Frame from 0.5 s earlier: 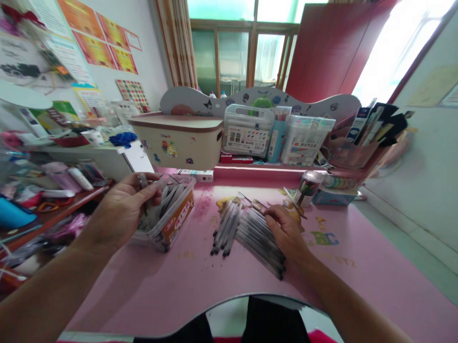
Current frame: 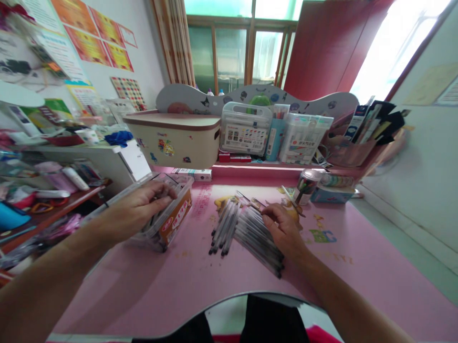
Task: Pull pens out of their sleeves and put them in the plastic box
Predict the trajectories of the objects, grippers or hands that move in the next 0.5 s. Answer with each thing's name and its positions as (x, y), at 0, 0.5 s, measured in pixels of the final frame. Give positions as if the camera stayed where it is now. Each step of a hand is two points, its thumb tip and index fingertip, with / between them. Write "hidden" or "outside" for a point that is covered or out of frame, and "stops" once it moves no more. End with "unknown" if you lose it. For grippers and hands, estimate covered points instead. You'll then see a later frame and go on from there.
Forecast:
left hand: (172, 198)/(173, 198) (166, 197)/(161, 175)

